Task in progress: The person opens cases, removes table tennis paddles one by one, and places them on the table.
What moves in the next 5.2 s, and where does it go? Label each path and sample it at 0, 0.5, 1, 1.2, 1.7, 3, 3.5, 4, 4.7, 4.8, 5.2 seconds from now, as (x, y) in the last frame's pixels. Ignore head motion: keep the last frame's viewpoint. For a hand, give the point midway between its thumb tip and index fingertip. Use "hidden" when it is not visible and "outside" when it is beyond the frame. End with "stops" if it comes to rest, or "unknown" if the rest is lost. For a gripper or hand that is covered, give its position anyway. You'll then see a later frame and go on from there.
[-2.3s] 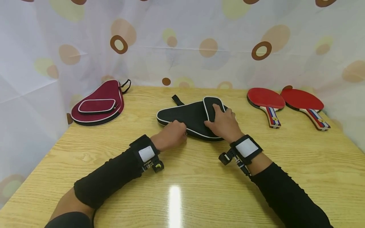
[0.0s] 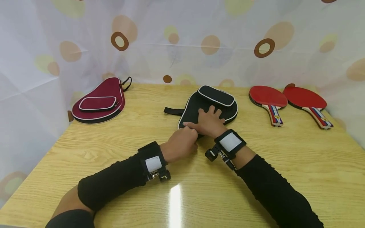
black paddle case with white trim: (206, 110) (206, 110) (205, 111) (204, 111) (205, 111) (210, 114) (210, 114) (210, 114) (201, 106) (201, 107) (191, 110)
left hand: (197, 143) (196, 143) (193, 144) (192, 142) (188, 134) (196, 135) (200, 138) (208, 134) (206, 111) (202, 107) (185, 99)
right hand: (198, 115) (196, 117) (200, 119) (201, 120) (202, 120) (208, 124) (228, 109) (231, 107) (210, 84) (203, 84) (185, 97)

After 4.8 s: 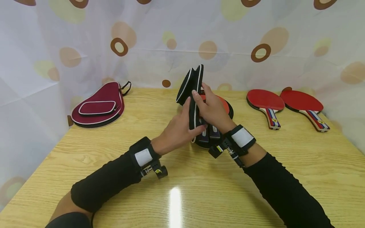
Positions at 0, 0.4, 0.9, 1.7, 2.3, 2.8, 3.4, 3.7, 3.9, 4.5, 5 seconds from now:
black paddle case with white trim: (198, 111) (189, 113) (187, 118) (185, 119) (185, 119) (184, 119) (185, 119) (185, 118) hidden hidden hidden
orange-red paddle with purple handle: (221, 108) (221, 108) (221, 108) (221, 108) (221, 108) (204, 110) (208, 110) (208, 110) (208, 110) (215, 103) (256, 100)
left hand: (200, 111) (183, 103) (171, 106) (175, 122) (180, 122) stops
right hand: (201, 88) (183, 101) (179, 116) (180, 125) (180, 128) (201, 116) (214, 121) (212, 120) (213, 120) (221, 114) (260, 114)

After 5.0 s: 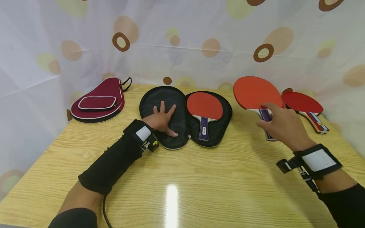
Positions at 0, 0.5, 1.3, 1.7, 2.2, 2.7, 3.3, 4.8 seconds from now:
orange-red paddle with purple handle: (259, 99) (314, 122) (332, 157) stops
orange-red paddle with purple handle: (204, 111) (204, 111) (204, 111) (204, 111) (204, 111) (204, 111) (204, 110) (289, 151)
right hand: (261, 114) (313, 137) (334, 166) (333, 167) (303, 138) (222, 119) (204, 124) (285, 165)

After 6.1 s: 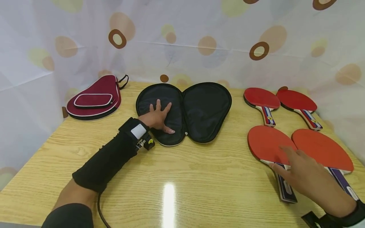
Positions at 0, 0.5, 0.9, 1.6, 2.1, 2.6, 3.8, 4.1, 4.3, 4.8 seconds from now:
black paddle case with white trim: (184, 113) (184, 113) (185, 113) (188, 112) (195, 110) (203, 107) (202, 113) stops
left hand: (177, 117) (173, 116) (166, 105) (173, 97) (201, 101) (219, 108) (218, 133) (216, 133) (214, 133) (205, 131)
right hand: (274, 155) (240, 124) (211, 122) (211, 130) (209, 131) (213, 130) (223, 109) (217, 106) (215, 108) (218, 112)

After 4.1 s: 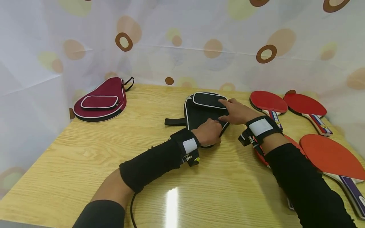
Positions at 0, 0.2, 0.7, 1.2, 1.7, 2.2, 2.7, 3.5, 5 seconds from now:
black paddle case with white trim: (208, 116) (207, 116) (205, 117) (204, 116) (204, 117) (204, 118) (205, 117) (208, 120) (205, 123)
left hand: (221, 137) (219, 136) (210, 134) (198, 129) (192, 120) (206, 136) (206, 138) (203, 128) (193, 120)
right hand: (222, 109) (220, 111) (224, 115) (226, 122) (224, 131) (216, 129) (208, 129) (218, 123) (212, 127)

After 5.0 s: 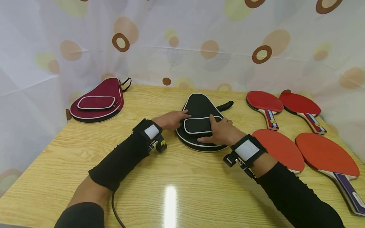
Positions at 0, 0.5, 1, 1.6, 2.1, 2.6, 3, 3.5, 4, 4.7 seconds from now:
black paddle case with white trim: (202, 123) (200, 123) (200, 122) (200, 122) (201, 120) (199, 113) (199, 110) (198, 109) (197, 109) (184, 107)
left hand: (190, 120) (188, 118) (188, 118) (195, 118) (206, 135) unknown
right hand: (209, 126) (207, 127) (207, 127) (212, 135) (213, 132) (211, 124) (210, 120) (211, 119) (217, 116) (223, 116)

